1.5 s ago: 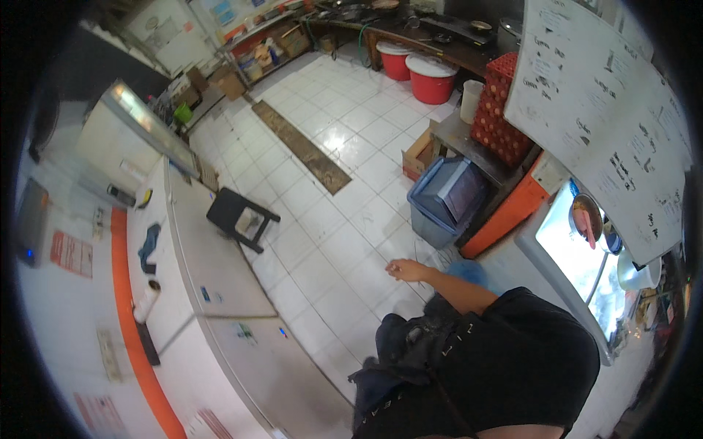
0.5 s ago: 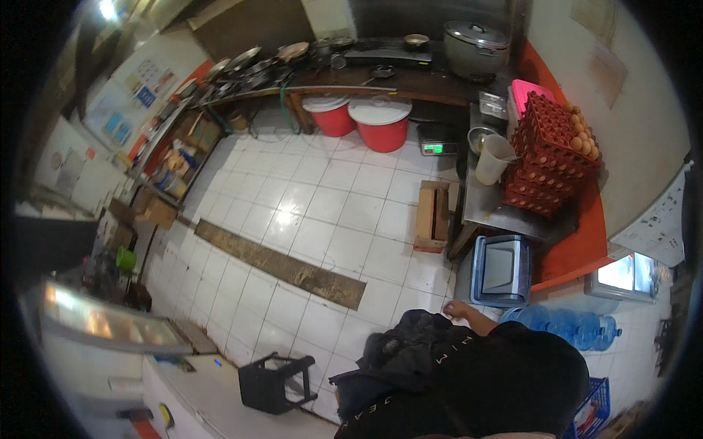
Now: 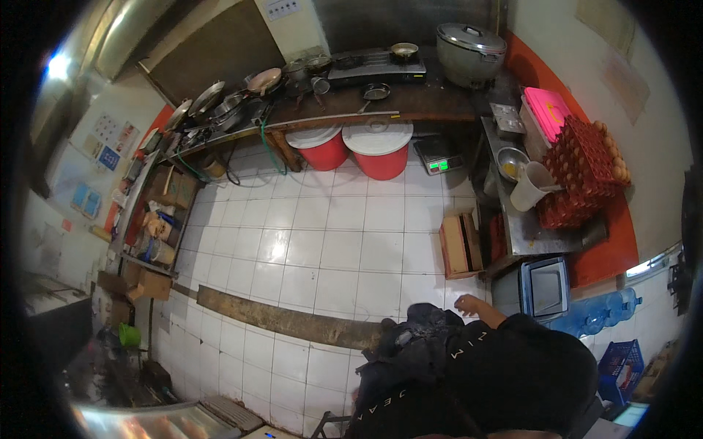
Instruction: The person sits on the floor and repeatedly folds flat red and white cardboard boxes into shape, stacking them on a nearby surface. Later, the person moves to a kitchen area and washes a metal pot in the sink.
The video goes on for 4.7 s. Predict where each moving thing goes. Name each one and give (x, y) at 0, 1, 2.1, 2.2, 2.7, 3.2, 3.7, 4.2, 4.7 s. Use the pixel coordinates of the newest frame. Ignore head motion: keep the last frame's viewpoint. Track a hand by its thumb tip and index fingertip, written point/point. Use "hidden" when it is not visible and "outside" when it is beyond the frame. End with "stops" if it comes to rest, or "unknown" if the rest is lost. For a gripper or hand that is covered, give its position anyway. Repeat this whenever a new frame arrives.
small metal saucepan: (404, 50) (404, 50) (391, 52) (380, 52) (302, 98) (216, 180) (152, 243) (130, 299) (111, 353)
left hand: (369, 378)/(369, 376) (312, 231)/(312, 233) (314, 184)/(314, 191) (320, 193)/(321, 200) (335, 222)/(334, 225) (229, 234)/(234, 241) (254, 256)/(261, 257) (140, 304)/(150, 305) (120, 342)/(126, 346)
right hand: (452, 304)/(452, 304) (393, 136)/(396, 138) (398, 68)/(397, 75) (388, 68)/(388, 75) (319, 109)/(323, 117) (238, 169)/(246, 169) (164, 225)/(170, 221) (139, 282)/(143, 278) (120, 337)/(124, 337)

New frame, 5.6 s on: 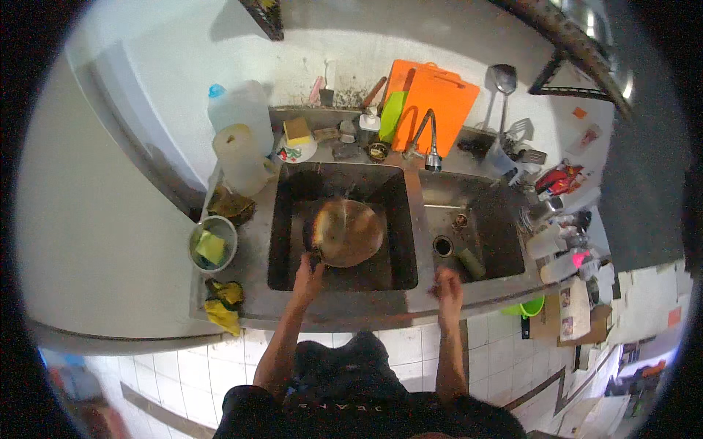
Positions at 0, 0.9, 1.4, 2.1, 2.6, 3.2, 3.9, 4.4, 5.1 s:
small metal saucepan: (327, 228) (377, 230) (398, 204) (351, 239) (326, 231) (347, 261) (361, 267) stops
yellow-green sponge: (210, 248) (210, 248) (210, 248) (219, 251) (214, 220) (346, 269) (336, 273) (334, 269) (338, 256)
gooseneck faucet with chrome head: (432, 145) (424, 150) (414, 141) (416, 148) stops
left hand: (322, 264)/(316, 253) (386, 262)/(383, 262) (396, 228)/(401, 232) (340, 234)/(347, 235) (339, 256)/(343, 247) (340, 294)/(345, 298) (349, 301)/(350, 306) (349, 300)/(349, 302) (351, 297)/(352, 299)
right hand: (445, 276)/(440, 270) (428, 164)/(428, 163) (408, 148)/(407, 142) (236, 255)/(212, 242) (217, 230)/(217, 221) (352, 282)/(344, 259) (338, 281)/(331, 266) (337, 285)/(339, 265) (339, 262)/(335, 255)

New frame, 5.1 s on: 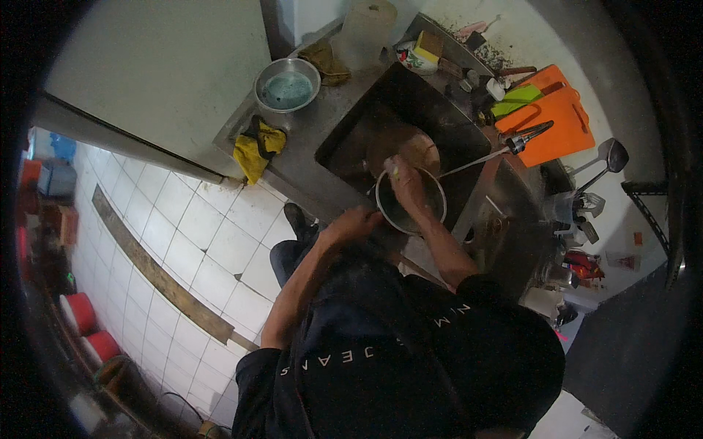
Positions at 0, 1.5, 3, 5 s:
small metal saucepan: (411, 200) (409, 200) (413, 204) (396, 193)
yellow-green sponge: (393, 171) (399, 169) (415, 232) (377, 184)
left hand: (383, 216)/(378, 218) (381, 219)/(377, 224) (385, 222)/(381, 226) (367, 214)/(358, 222)
right hand: (388, 177)/(388, 169) (391, 170)/(393, 171) (415, 213)/(412, 204) (374, 177)/(377, 174)

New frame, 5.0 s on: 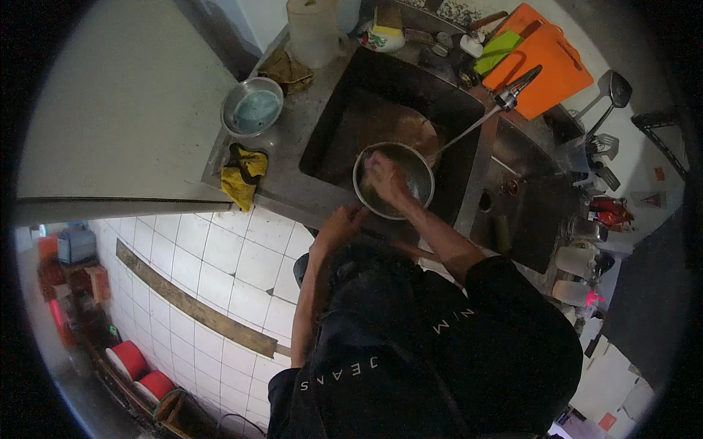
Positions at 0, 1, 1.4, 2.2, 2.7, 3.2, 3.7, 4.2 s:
small metal saucepan: (393, 181) (398, 181) (404, 182) (416, 188) (410, 184) (418, 194) (410, 191) (416, 187)
yellow-green sponge: (371, 176) (415, 201) (389, 159) (420, 214) (431, 191) (432, 223) (414, 177) hidden
left hand: (366, 209)/(362, 218) (372, 209)/(370, 211) (378, 209)/(374, 216) (387, 214)/(384, 216) (381, 212)/(377, 213) (388, 214)/(385, 216) (381, 218)/(380, 216) (387, 210)/(384, 210)
right hand: (367, 169)/(370, 165) (413, 177)/(413, 170) (393, 163)/(395, 156) (425, 203)/(423, 196) (419, 169)/(421, 166) (440, 201)/(438, 200) (419, 194)/(410, 174) (420, 205)/(423, 200)

